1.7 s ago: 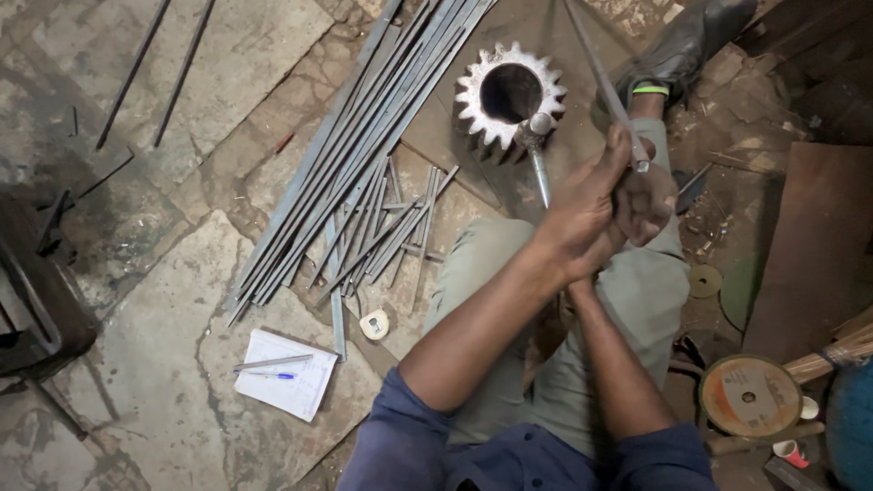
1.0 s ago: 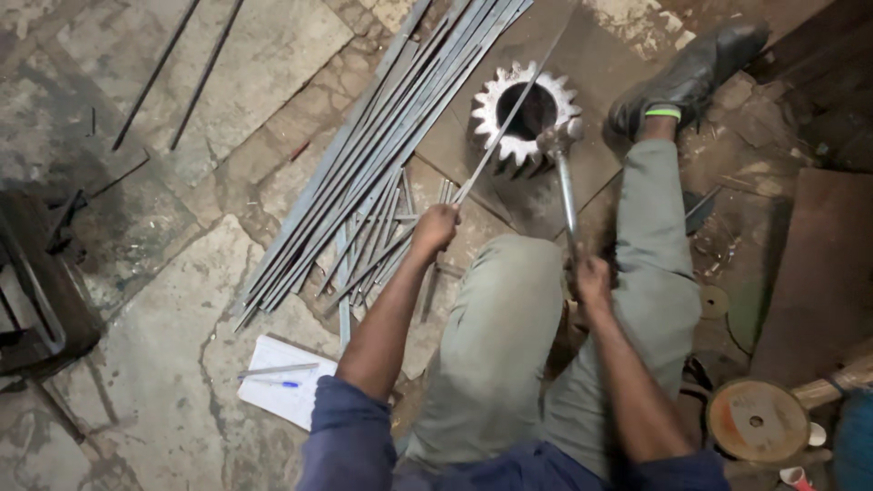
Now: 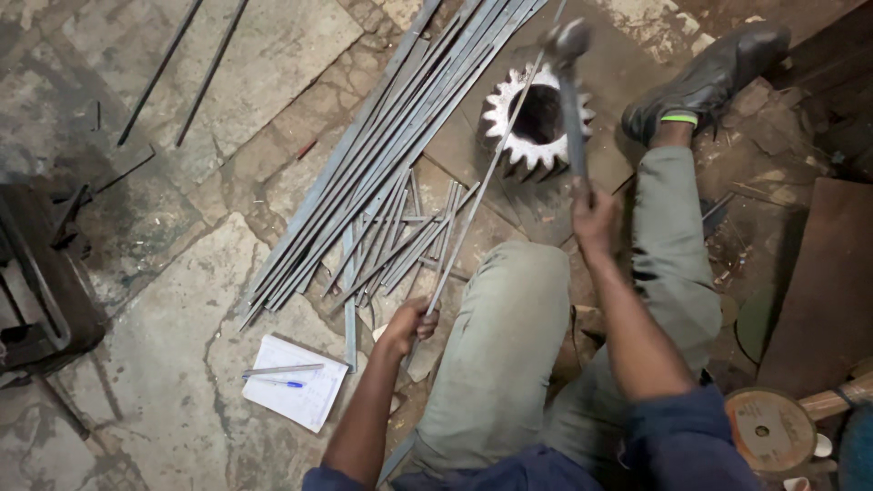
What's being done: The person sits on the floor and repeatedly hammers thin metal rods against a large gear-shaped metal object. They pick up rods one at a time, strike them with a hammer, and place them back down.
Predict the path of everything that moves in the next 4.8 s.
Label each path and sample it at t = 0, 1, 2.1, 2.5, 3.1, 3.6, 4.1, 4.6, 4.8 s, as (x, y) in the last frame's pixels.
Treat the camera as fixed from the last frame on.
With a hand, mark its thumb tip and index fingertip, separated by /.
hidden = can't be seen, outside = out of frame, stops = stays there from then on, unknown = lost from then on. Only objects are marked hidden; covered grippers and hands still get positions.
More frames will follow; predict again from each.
metal-handled hammer: (573, 116) (555, 189) (572, 109) (566, 91) (594, 156) (584, 173) (587, 175) (594, 175) (596, 178)
thin metal rod: (494, 164) (591, 130) (480, 158) (487, 192) (473, 201) (287, 51) (226, 64) stops
left hand: (429, 296)/(433, 308) (601, 203)/(630, 223) (423, 273)/(423, 293) (414, 317)/(412, 334) (406, 332)/(410, 347) (266, 177)/(225, 159) (344, 210)/(323, 196) (321, 215)/(297, 202) (313, 216)/(302, 211)
right hand: (576, 183)/(576, 193) (581, 249)/(591, 243) (580, 174)/(578, 187) (584, 152)/(581, 172) (594, 199)/(594, 217) (589, 221)/(588, 239) (594, 228)/(590, 245) (598, 228)/(595, 244) (599, 231)/(598, 248)

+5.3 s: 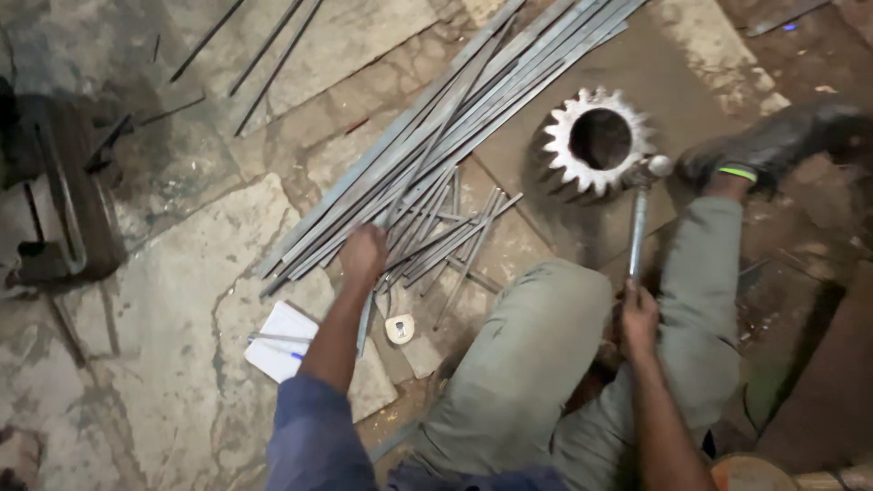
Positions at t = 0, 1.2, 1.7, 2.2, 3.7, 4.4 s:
metal-handled hammer: (638, 229) (628, 199) (632, 188) (637, 223) (727, 85) (629, 227)
thin metal rod: (445, 125) (744, 149) (722, 140) (574, 138) (498, 215) (551, 182)
left hand: (381, 231)/(376, 234) (731, 242)/(767, 245) (704, 209)/(732, 236) (494, 233)/(492, 251) (404, 340)/(402, 359) (488, 287)/(490, 271)
right hand: (631, 282)/(620, 297) (616, 283)/(615, 284) (615, 286)/(612, 289) (634, 283)/(621, 300) (690, 150)/(665, 163) (632, 278)/(630, 287)

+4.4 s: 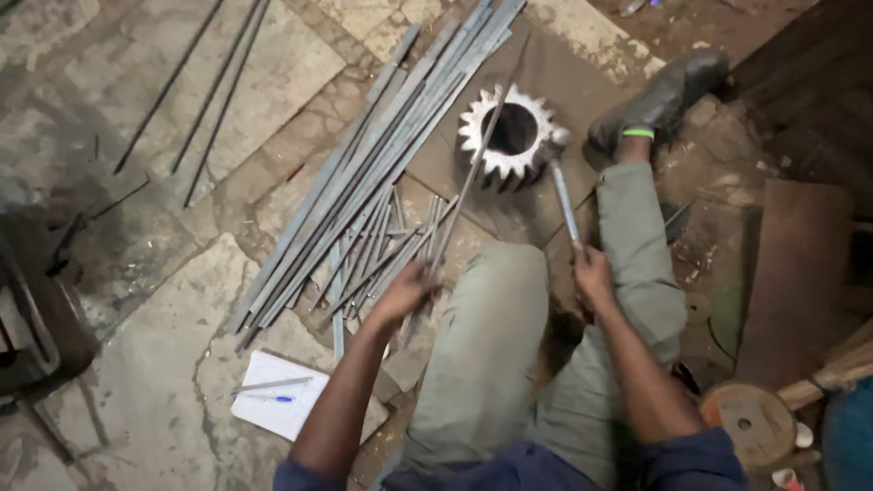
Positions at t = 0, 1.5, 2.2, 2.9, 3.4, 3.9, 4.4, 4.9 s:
metal-handled hammer: (563, 195) (554, 206) (557, 147) (536, 182) (543, 224) (538, 212) (534, 201) (530, 190)
thin metal rod: (473, 170) (516, 134) (508, 103) (475, 172) (455, 195) (439, 277) (572, 285) (599, 200)
left hand: (441, 279)/(443, 265) (477, 228)/(491, 230) (457, 200)/(455, 207) (473, 180)/(468, 198) (429, 242)/(428, 259) (428, 277)/(431, 300) (554, 280)/(562, 286) (593, 243)/(621, 244)
right hand: (576, 240)/(580, 249) (569, 254)/(570, 270) (563, 197)/(559, 216) (549, 218)/(553, 235) (552, 252)/(557, 262) (569, 246)/(565, 260) (559, 245)/(560, 250) (563, 249)/(561, 240)

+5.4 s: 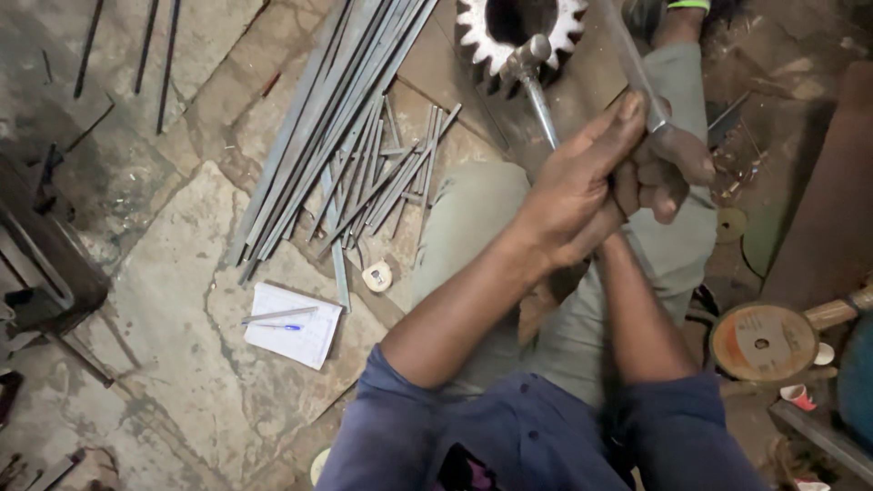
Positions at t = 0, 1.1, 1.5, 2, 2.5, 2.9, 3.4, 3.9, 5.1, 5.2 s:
metal-handled hammer: (540, 106) (590, 1) outside (561, 17) (543, 68) (549, 68) (543, 79) (545, 89) (580, 27) outside
thin metal rod: (622, 41) (482, 12) (446, 78) (447, 88) outside (463, 21) (442, 13) outside (479, 5) (475, 8)
left hand: (625, 109)/(667, 128) (412, 166)/(414, 179) (396, 204)/(400, 216) (377, 235)/(382, 246) (387, 9)/outside (415, 138)/(418, 152) (403, 144)/(412, 158) (507, 59)/(551, 56) (425, 147)/(429, 167) (421, 153)/(425, 173)
right hand: (604, 127)/(631, 122) (592, 92)/(583, 115) (558, 64)/(561, 82) (574, 87)/(567, 105) (561, 124)/(566, 137) (565, 125)/(557, 143) (560, 135)/(551, 155) (564, 151)/(560, 160) (587, 106)/(576, 129) (581, 86)/(574, 109)

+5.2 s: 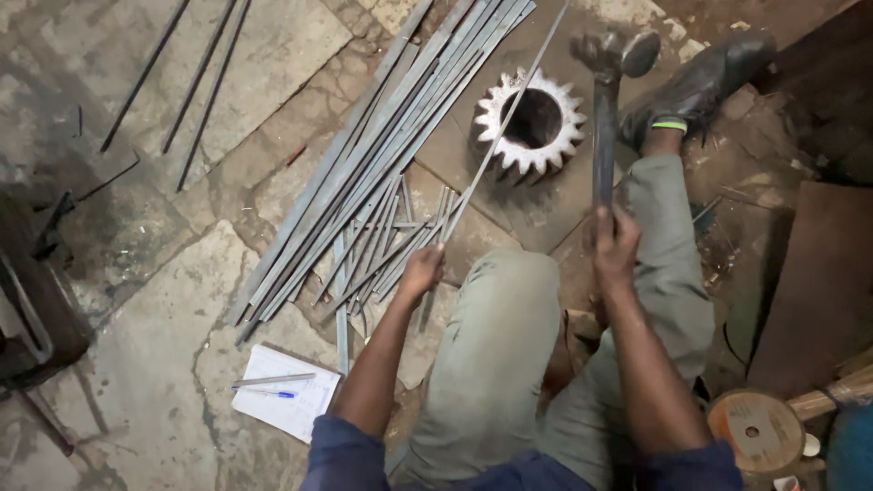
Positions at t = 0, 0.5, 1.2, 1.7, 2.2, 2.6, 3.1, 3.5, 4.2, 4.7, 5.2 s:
metal-handled hammer: (604, 136) (587, 102) (548, 199) (558, 193) (554, 194) (557, 190) (595, 170) (565, 145) (569, 199) (563, 182) (567, 188)
thin metal rod: (502, 127) (487, 165) (490, 155) (622, 126) (636, 124) (620, 120) (503, 140) (505, 146) (587, 142) (632, 113) (654, 111)
left hand: (441, 245)/(443, 263) (421, 290)/(422, 304) (440, 283)/(436, 290) (627, 233)/(665, 226) (644, 197)/(678, 222) (623, 200)/(647, 214) (430, 280)/(433, 291) (428, 296)/(430, 308) (570, 260)/(586, 227) (640, 206)/(671, 207) (657, 173)/(688, 207)
right hand: (602, 210)/(594, 227) (593, 176)/(582, 188) (563, 257)/(564, 257) (578, 253)/(583, 250) (599, 245)/(605, 247) (602, 238)/(609, 244) (597, 233)/(589, 257) (573, 194)/(572, 210) (567, 254)/(579, 254) (597, 240)/(604, 243) (627, 240)/(631, 240)

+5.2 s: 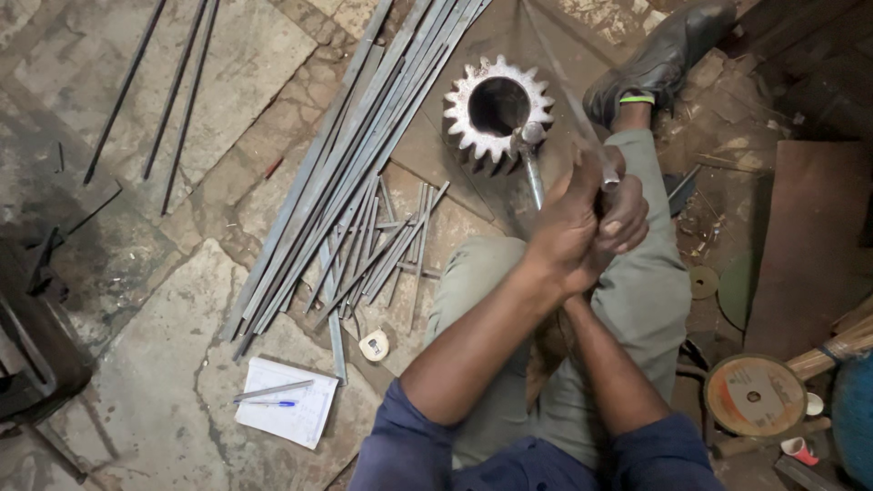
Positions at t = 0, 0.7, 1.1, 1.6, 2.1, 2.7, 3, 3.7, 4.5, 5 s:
metal-handled hammer: (533, 177) (541, 192) (556, 147) (521, 146) (529, 186) (521, 179) (526, 182) (521, 190) (512, 175) (513, 178)
thin metal rod: (566, 89) (502, 119) (474, 120) (465, 136) (494, 135) (567, 97) (577, 97) (468, 127) (487, 101) (471, 88)
left hand: (576, 148)/(614, 179) (493, 183)/(501, 196) (412, 263)/(415, 278) (404, 286)/(406, 303) (478, 223)/(498, 214) (584, 186)/(630, 190) (589, 173)/(621, 199) (398, 283)/(407, 291) (447, 179)/(444, 188) (411, 230)/(415, 234)
right hand: (597, 222)/(601, 221) (554, 232)/(543, 259) (568, 209)/(566, 236) (536, 196)/(541, 219) (546, 234)/(548, 247) (566, 229)/(579, 219) (596, 210)/(609, 221) (538, 241)/(537, 267) (528, 224)/(533, 243) (529, 225)/(531, 252)

